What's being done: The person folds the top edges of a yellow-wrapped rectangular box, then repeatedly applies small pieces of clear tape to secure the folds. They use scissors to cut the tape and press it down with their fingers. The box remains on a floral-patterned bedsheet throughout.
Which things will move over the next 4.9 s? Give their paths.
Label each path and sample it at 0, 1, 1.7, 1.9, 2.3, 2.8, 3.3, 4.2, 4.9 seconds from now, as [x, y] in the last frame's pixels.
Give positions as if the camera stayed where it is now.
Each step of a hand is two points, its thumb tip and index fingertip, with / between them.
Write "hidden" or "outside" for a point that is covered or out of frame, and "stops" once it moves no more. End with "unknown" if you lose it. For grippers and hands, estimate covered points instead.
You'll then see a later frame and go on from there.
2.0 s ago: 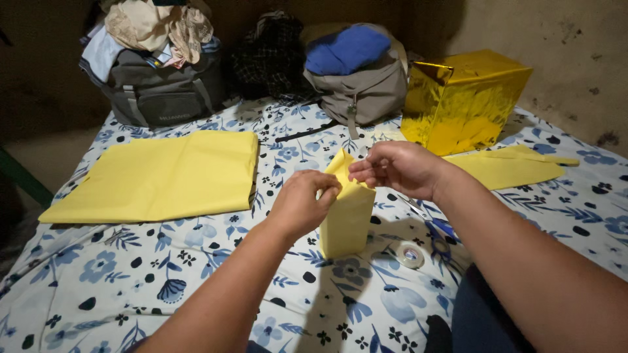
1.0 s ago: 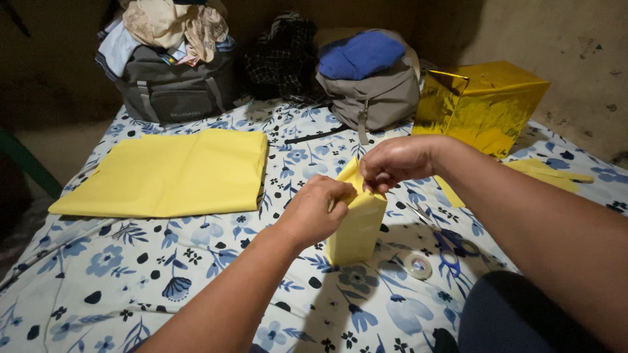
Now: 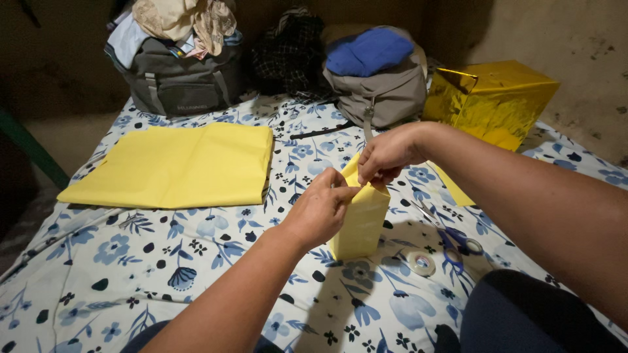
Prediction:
left hand: [344, 199]/[360, 192] [349, 201]/[366, 193] [348, 206]/[364, 196] [347, 204]/[362, 192] [346, 202]/[369, 186] [346, 203]/[358, 196] [344, 201]/[361, 197] [362, 203]/[353, 189] [367, 197]/[356, 192]
right hand: [361, 182]/[368, 185] [361, 187]/[374, 189] [362, 189]/[379, 186] [360, 190]/[386, 188] [357, 190]/[394, 189] [370, 187]/[385, 187] [379, 185]/[386, 184] [380, 200]/[382, 192] [379, 193]/[375, 197]

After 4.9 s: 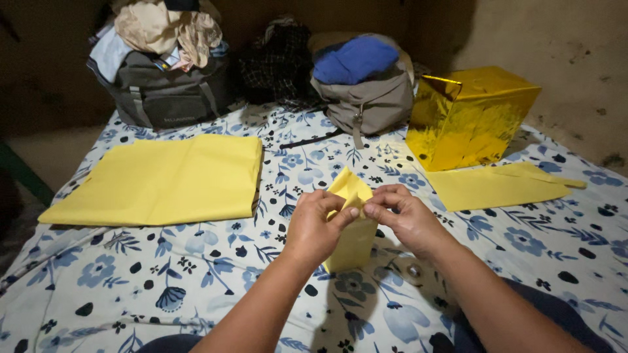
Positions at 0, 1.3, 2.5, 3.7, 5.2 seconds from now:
roll of clear tape: [415, 271] [415, 271] [415, 271] [422, 261] [403, 192]
left hand: [356, 213]/[345, 208] [356, 214]/[351, 209] [358, 215]/[350, 200] [355, 227]/[349, 195] [387, 193]/[384, 181]
right hand: [369, 208]/[365, 211] [356, 190]/[352, 186] [345, 180]/[341, 177] [421, 258]/[426, 253] [406, 189]/[404, 183]

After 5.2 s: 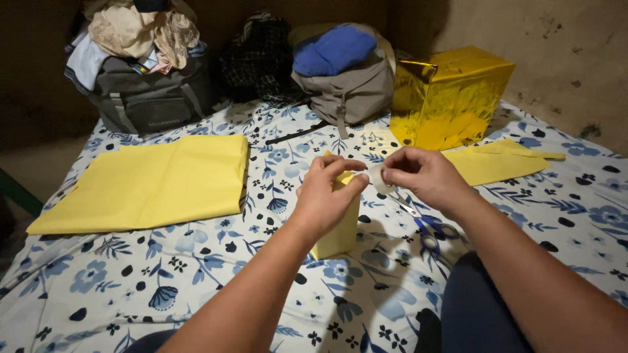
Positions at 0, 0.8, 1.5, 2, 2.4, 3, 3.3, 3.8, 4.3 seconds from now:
roll of clear tape: [381, 178] [382, 193] [388, 202] [381, 188] [377, 181] [380, 176] [377, 181] [376, 176] [373, 169]
blue-handled scissors: [423, 222] [423, 222] [423, 222] [423, 222] [423, 222] [423, 222] [420, 221] [427, 220] [406, 159]
left hand: [366, 180]/[363, 169] [368, 190]/[363, 187] [354, 182]/[361, 194] [347, 173]/[353, 182] [343, 171]/[353, 182] [342, 164]/[351, 177] [342, 166]/[350, 172] [341, 162]/[347, 171] [335, 156]/[343, 165]
right hand: [385, 176]/[383, 171] [382, 190]/[375, 185] [382, 199]/[366, 179] [379, 184]/[379, 176] [375, 189]/[373, 182] [426, 215]/[428, 212] [428, 239]/[451, 233] [427, 219]/[432, 234] [396, 179]/[395, 178]

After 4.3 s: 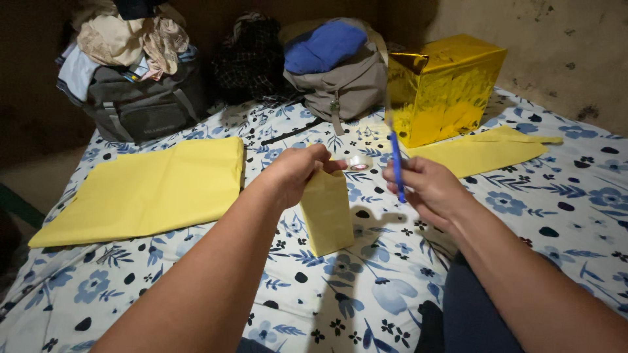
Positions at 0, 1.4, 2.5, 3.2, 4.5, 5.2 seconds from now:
roll of clear tape: [359, 164] [350, 162] [348, 180] [351, 175] hidden hidden
blue-handled scissors: [395, 152] [385, 153] [382, 165] [383, 165] [366, 174] [361, 168]
left hand: [325, 153]/[334, 162] [318, 149]/[325, 157] [320, 145]/[330, 156] [325, 142]/[329, 150] [318, 135]/[326, 142] [322, 136]/[332, 146]
right hand: [388, 172]/[387, 171] [375, 175]/[385, 167] [383, 187]/[381, 196] [391, 183]/[378, 211] [380, 185]/[353, 226] [375, 173]/[354, 217]

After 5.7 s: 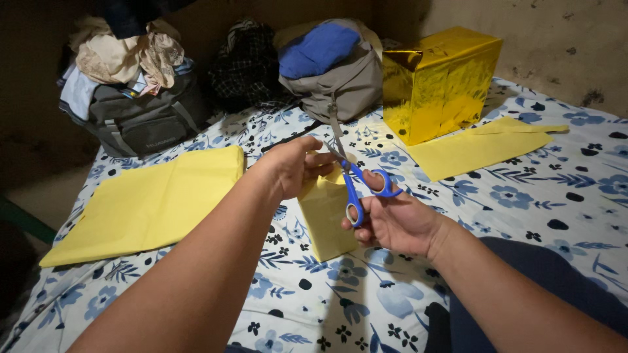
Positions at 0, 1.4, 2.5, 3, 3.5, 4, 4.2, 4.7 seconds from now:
roll of clear tape: hidden [354, 158] hidden [386, 204] stops
blue-handled scissors: [349, 171] [350, 170] [372, 172] [417, 208] [420, 214] stops
left hand: [317, 141]/[326, 148] [320, 141]/[330, 149] [323, 143]/[330, 151] [322, 146]/[328, 153] [321, 146]/[332, 153] [333, 148]/[340, 154] [335, 151]/[341, 155] [342, 162]/[350, 164]
right hand: [373, 173]/[357, 216] [377, 174]/[362, 215] [392, 178]/[385, 215] [419, 226]/[448, 216] [432, 234]/[435, 220] [362, 149]/[359, 156] [357, 145]/[355, 157] [348, 142]/[355, 160]

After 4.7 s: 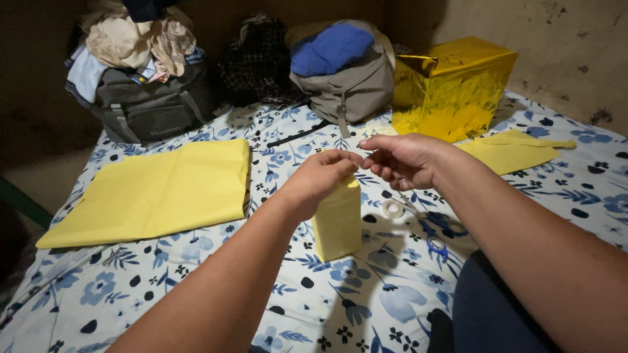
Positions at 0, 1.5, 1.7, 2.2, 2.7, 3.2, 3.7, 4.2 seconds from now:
left hand: [355, 165]/[362, 167] [315, 179]/[318, 160] [310, 182]/[314, 174] [331, 199]/[321, 192] [334, 192]/[325, 189] [333, 185]/[329, 187] [331, 180]/[323, 177] [334, 186]/[328, 171]
right hand: [362, 145]/[368, 163] [348, 169]/[350, 169] [348, 167]/[350, 168] [353, 163]/[351, 167] [358, 188]/[353, 187] [350, 192]/[347, 192] [346, 187]/[341, 186] [346, 185]/[340, 184]

